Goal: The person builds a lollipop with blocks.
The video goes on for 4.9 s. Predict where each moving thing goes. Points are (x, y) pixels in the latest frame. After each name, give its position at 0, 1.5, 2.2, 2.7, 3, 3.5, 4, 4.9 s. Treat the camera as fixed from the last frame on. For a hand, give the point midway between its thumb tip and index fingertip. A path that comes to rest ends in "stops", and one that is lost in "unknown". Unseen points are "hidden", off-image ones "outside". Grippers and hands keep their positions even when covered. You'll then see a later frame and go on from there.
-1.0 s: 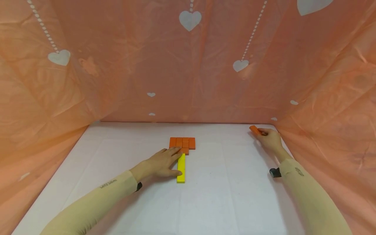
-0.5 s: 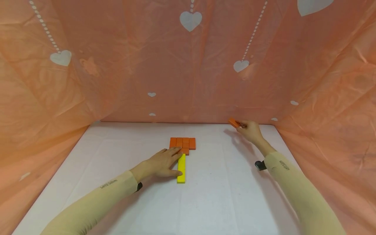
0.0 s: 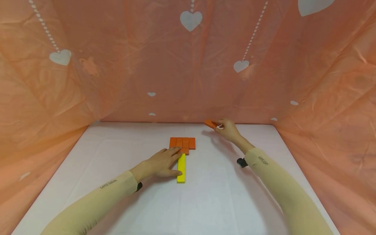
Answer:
orange rectangular block: (210, 124) (184, 133) (185, 133) (184, 134) stops
right hand: (212, 125) (185, 132) (186, 131) (185, 132) stops

